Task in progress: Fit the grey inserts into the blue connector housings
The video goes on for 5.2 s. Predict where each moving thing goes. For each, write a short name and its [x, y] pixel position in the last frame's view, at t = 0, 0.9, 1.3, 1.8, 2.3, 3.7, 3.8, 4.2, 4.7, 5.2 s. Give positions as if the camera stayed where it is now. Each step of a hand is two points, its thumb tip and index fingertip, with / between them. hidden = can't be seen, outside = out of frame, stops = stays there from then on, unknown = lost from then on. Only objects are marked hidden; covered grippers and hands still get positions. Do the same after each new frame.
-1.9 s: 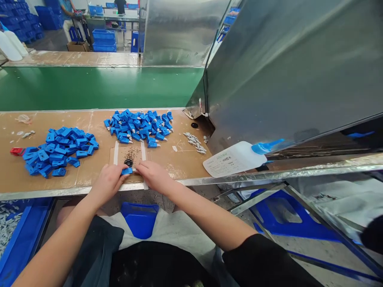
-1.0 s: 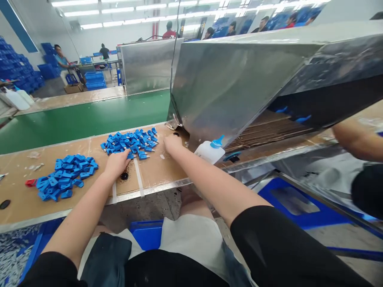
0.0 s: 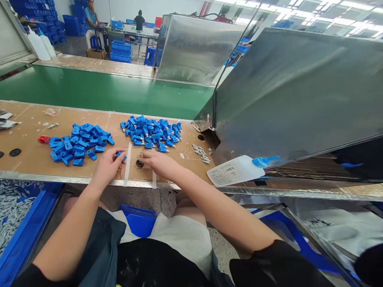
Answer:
blue connector housing: [121, 156] [137, 164] [140, 165] [142, 131] hidden hidden hidden hidden hidden hidden
blue connector housing: hidden hidden hidden hidden hidden [134, 164] [134, 164] [134, 165] [136, 168] [159, 128]
small grey insert: [141, 160] [144, 165] [145, 167] hidden hidden hidden hidden hidden hidden hidden
small grey insert: hidden hidden hidden hidden hidden [141, 160] [141, 161] [140, 163] [143, 167] hidden
left hand: [124, 154]/[124, 152] [137, 159]/[137, 167] [138, 159]/[136, 168] [148, 133]/[145, 134] [143, 126]/[140, 122] [130, 159]/[134, 163] [129, 159]/[134, 162] [131, 156]/[132, 168] [135, 160]/[137, 169] [161, 130]/[153, 134]
right hand: [146, 163]/[139, 162] [146, 167]/[144, 168] [146, 168]/[146, 172] [178, 144]/[178, 143] [191, 143]/[189, 141] [144, 157]/[147, 161] [143, 157]/[145, 161] [141, 165]/[140, 166] [145, 171]/[142, 173] [150, 162]/[148, 158]

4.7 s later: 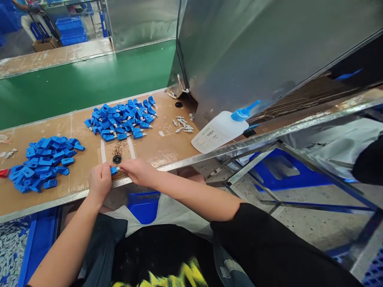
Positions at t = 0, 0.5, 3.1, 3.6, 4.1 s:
white squeeze bottle with blue nozzle: [221, 132] [221, 132] [201, 130] [170, 64] [164, 77]
blue connector housing: [113, 170] [116, 120] hidden hidden hidden
bunch of grey inserts: hidden hidden [181, 111] [179, 118] [176, 127]
left hand: [107, 163]/[116, 171] [118, 122]/[115, 129] [183, 112]/[181, 111] [192, 128]/[191, 114] [127, 178]/[128, 165]
right hand: [121, 171]/[120, 174] [121, 160]/[120, 155] [198, 144]/[214, 134] [166, 89]/[180, 73] [160, 108]/[164, 97]

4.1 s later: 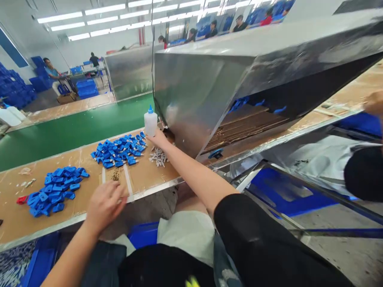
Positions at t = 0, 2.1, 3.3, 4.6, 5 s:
blue connector housing: hidden [91, 171] [114, 173] stops
left hand: [123, 198]/[124, 187] [95, 161]/[96, 163] [116, 176]/[116, 171] stops
right hand: [149, 143]/[152, 136] [118, 179]/[116, 179] [122, 168]/[120, 168] [122, 172]/[121, 174] [120, 172]/[120, 171]

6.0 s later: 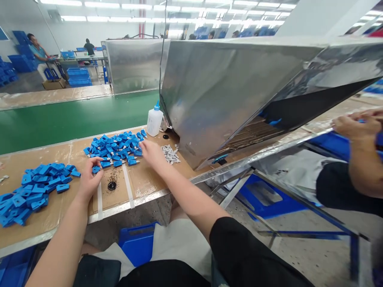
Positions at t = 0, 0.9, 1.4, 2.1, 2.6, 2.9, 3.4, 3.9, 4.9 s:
blue connector housing: [96, 169] hidden hidden [104, 170] [105, 173] [106, 171] hidden hidden hidden
small grey insert: hidden [115, 174] [109, 189] [105, 167] [109, 172] [109, 169] hidden hidden hidden
left hand: [103, 168]/[104, 161] [95, 163]/[100, 168] [99, 164]/[103, 173] [100, 164]/[104, 172] [102, 165]/[104, 176] [103, 164]/[104, 175] [74, 179]/[67, 175] [71, 191]/[60, 189] [96, 158]/[100, 161]
right hand: [137, 146]/[138, 150] [117, 175]/[116, 173] [110, 190]/[112, 189] [106, 167]/[108, 166] [111, 173]/[109, 174] [110, 171]/[110, 174] [135, 141]/[136, 146] [153, 163]/[153, 162] [116, 185]/[111, 188]

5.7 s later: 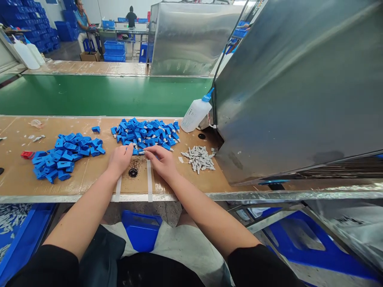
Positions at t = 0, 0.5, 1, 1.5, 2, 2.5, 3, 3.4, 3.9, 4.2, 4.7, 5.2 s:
blue connector housing: [96, 129] [96, 129] [96, 129] [98, 129] [116, 142] [117, 147] [126, 152] [127, 151] [128, 150] [115, 139] hidden hidden
small grey insert: hidden hidden hidden hidden [173, 146] [133, 172] [133, 156] [131, 152] [133, 151] hidden hidden hidden
left hand: [132, 144]/[130, 158] [134, 145]/[132, 158] [135, 143]/[133, 155] [92, 130]/[98, 129] [126, 142]/[125, 139] [123, 147]/[120, 148] [125, 148]/[128, 148] [125, 147]/[128, 147] [127, 146]/[132, 149] [120, 143]/[117, 136] [103, 158]/[104, 150] [110, 163]/[107, 160]
right hand: [147, 152]/[144, 152] [143, 155]/[142, 156] [142, 154]/[139, 155] [179, 123]/[177, 127] [172, 149]/[173, 149] [131, 172]/[135, 170] [136, 154]/[138, 154] [131, 154]/[132, 154] [132, 153]/[130, 156] [145, 144]/[143, 148] [181, 134]/[182, 137] [183, 151]/[185, 152]

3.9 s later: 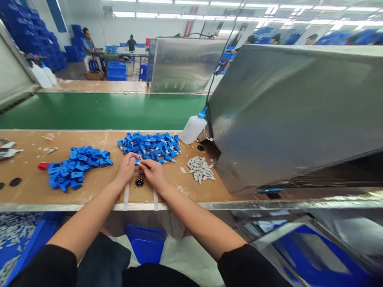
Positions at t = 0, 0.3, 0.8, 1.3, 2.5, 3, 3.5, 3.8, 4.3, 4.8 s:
blue connector housing: [136, 162] [125, 151] hidden hidden hidden hidden hidden hidden hidden hidden
blue connector housing: hidden hidden hidden [116, 169] [129, 158] [147, 158] [145, 158] [143, 160] [144, 162] hidden
blue connector housing: hidden hidden hidden hidden [126, 167] [139, 168] [139, 167] [136, 164] [132, 159] [128, 155]
small grey insert: hidden hidden hidden hidden [147, 169] [155, 156] [151, 157] [148, 161] [149, 163] hidden
left hand: [135, 158]/[139, 160] [130, 155]/[126, 148] [113, 169]/[113, 162] [119, 173]/[116, 170] [131, 147]/[133, 151] [145, 159]/[148, 157] [145, 157]/[147, 154] [142, 156]/[141, 162] [145, 157]/[143, 162] [132, 145]/[126, 141]
right hand: [139, 164]/[137, 167] [152, 156]/[149, 160] [183, 147]/[184, 149] [185, 163]/[188, 164] [147, 171]/[148, 170] [160, 155]/[158, 156] [153, 157]/[150, 159] [148, 163]/[147, 166] [148, 165]/[147, 171] [176, 138]/[176, 141]

